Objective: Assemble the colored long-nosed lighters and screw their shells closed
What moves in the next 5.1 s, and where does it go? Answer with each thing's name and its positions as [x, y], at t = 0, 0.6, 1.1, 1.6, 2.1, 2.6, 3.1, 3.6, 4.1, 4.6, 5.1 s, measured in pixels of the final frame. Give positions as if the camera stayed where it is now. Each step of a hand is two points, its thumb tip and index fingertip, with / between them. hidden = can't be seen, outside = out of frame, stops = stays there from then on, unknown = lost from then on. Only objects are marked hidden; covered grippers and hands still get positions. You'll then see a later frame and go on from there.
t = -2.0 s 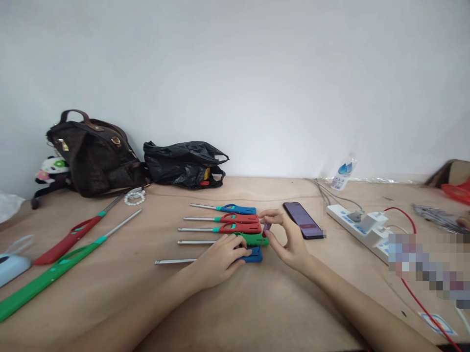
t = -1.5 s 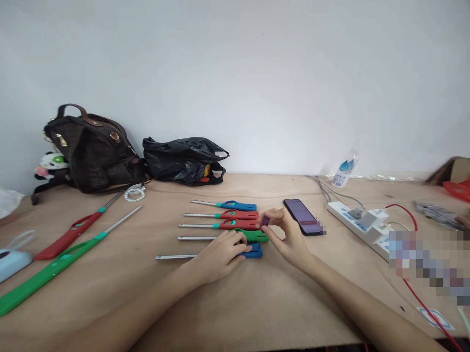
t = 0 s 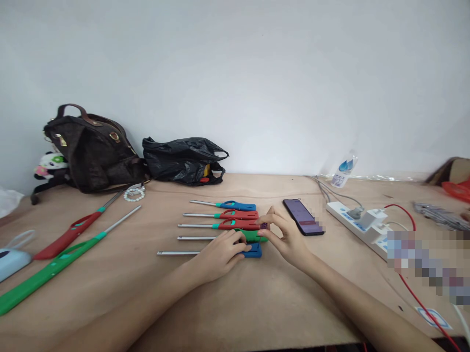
small purple-handled screwdriver: [264, 227] [261, 228] [263, 225] [277, 212] [276, 213] [271, 216] [269, 218] [271, 218] [271, 215] [270, 217] [271, 219]
right hand: [260, 230]/[257, 226] [261, 230]/[258, 228] [259, 228]/[266, 229] [278, 201]/[281, 203] [280, 202]/[281, 201] [272, 215]/[268, 209] [273, 217]/[262, 207] [272, 213]/[267, 210] [272, 210]/[271, 207] [277, 204]/[269, 210] [276, 208]/[271, 216]

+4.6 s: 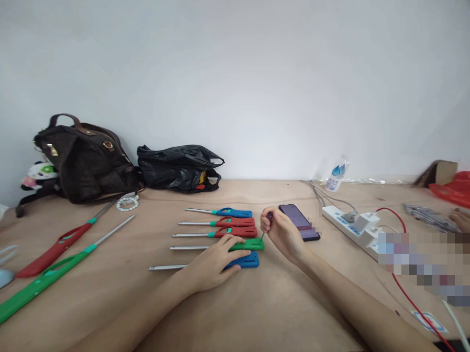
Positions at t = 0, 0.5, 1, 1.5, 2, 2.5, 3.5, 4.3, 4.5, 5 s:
small purple-handled screwdriver: [266, 225] [266, 227] [265, 231] [263, 233] [265, 234] [266, 233] [265, 234] [265, 232] [262, 234] [265, 230]
right hand: [272, 212]/[265, 218] [271, 216]/[267, 224] [269, 219]/[268, 223] [267, 225]/[265, 225] [269, 223]/[267, 223] [271, 217]/[268, 228] [272, 221]/[266, 228] [270, 219]/[263, 230] [265, 227]/[261, 228] [271, 217]/[262, 225]

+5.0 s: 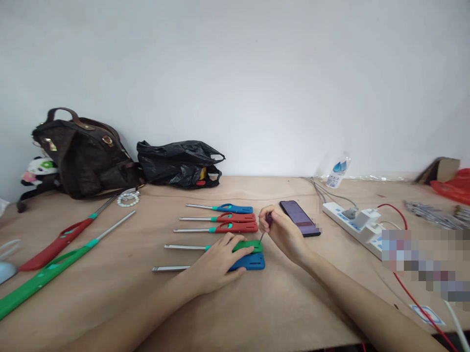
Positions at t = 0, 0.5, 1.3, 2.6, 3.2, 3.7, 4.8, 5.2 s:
right hand: [272, 212]/[263, 219] [267, 219]/[265, 221] [268, 224]/[263, 216] [267, 223]/[267, 221] [264, 224]/[263, 223] stops

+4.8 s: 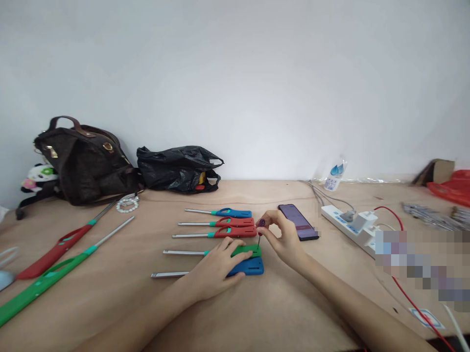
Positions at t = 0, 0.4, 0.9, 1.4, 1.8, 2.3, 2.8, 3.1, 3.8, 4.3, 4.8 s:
small purple-handled screwdriver: [261, 230] [263, 229] [262, 229] [263, 230] [269, 221] [266, 215] [266, 219] stops
red long-nosed lighter: [229, 232] [229, 232] [229, 232] [229, 232] [229, 232] [230, 233] [231, 235] [231, 236] [235, 238] stops
left hand: [243, 274]/[256, 258] [243, 274]/[256, 257] [243, 276]/[255, 258] [243, 275]/[255, 258] [243, 276]/[254, 259] [244, 275]/[253, 256] [243, 275]/[253, 256] [243, 275]/[253, 256] [245, 274]/[254, 256] [245, 274]/[252, 244] [246, 275]/[253, 246]
right hand: [260, 227]/[262, 224] [259, 227]/[264, 227] [260, 228]/[267, 226] [260, 227]/[265, 227] [271, 216]/[278, 211] [268, 214]/[271, 211] [268, 217]/[270, 213] [268, 216]/[271, 214] [265, 218]/[266, 217] [264, 217]/[267, 214] [265, 213]/[269, 211]

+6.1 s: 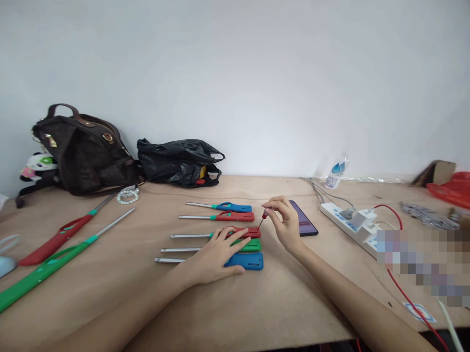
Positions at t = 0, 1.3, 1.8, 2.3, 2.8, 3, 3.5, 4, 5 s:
small purple-handled screwdriver: [264, 215] [262, 214] [265, 215] [265, 215] [265, 215] [266, 215] [265, 215] [265, 214] [273, 211]
right hand: [267, 209]/[262, 208] [267, 209]/[262, 207] [267, 211]/[268, 206] [265, 212]/[260, 205] [264, 212]/[260, 208] [264, 211]/[264, 209] [267, 208]/[264, 206] [259, 211]/[262, 212] [273, 204]/[274, 204]

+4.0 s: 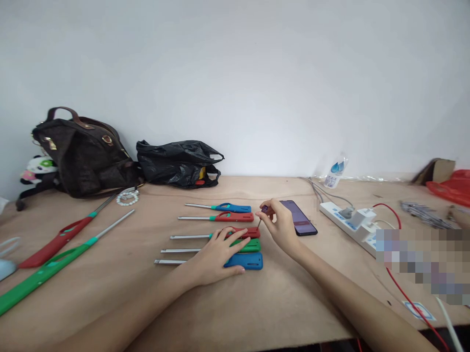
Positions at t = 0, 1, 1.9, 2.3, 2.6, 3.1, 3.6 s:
small purple-handled screwdriver: [263, 214] [272, 211] [271, 208] [266, 216] [264, 219] [262, 221] [261, 228]
right hand: [257, 212]/[261, 212] [272, 204]/[273, 204] [270, 207]/[275, 204] [266, 218]/[264, 220] [264, 224]/[262, 223] [262, 223]/[260, 219] [261, 223]/[264, 221]

